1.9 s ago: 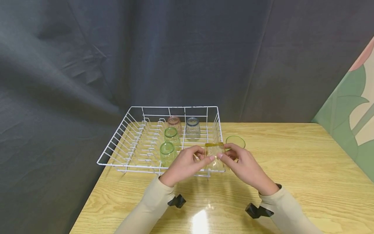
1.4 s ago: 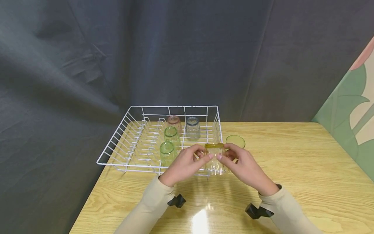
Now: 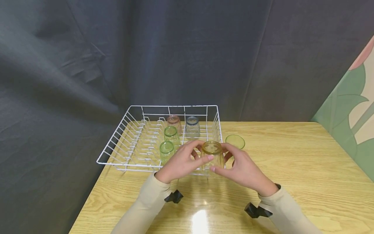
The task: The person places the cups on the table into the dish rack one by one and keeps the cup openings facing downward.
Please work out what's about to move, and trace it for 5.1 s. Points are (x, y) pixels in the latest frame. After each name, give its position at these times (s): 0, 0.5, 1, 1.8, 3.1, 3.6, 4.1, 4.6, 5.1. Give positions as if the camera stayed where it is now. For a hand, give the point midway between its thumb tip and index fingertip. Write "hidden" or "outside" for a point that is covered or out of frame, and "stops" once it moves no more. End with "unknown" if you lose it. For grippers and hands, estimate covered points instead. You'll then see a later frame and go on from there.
yellow transparent cup: (212, 156) (210, 155) (210, 155) (197, 141) (192, 142) (193, 142) (193, 139) stops
left hand: (216, 151) (215, 152) (215, 153) (202, 140) (198, 139) (198, 140) (197, 138) (197, 139) (192, 133)
right hand: (217, 158) (216, 158) (215, 157) (218, 155) (217, 158) (218, 159) (218, 159) (219, 157) (233, 146)

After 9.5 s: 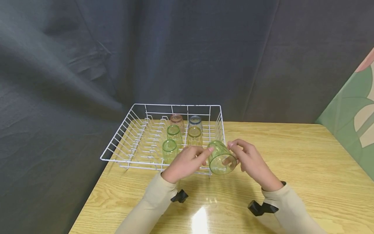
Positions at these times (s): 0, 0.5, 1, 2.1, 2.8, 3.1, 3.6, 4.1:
green transparent cup: (220, 157) (220, 159) (218, 158) (215, 157) (214, 156) (212, 155) (207, 151) (195, 146)
left hand: (215, 155) (216, 156) (217, 153) (216, 151) (215, 152) (217, 153) (211, 148) (200, 145)
right hand: (231, 146) (228, 149) (228, 148) (222, 153) (219, 156) (218, 157) (218, 154) (222, 153)

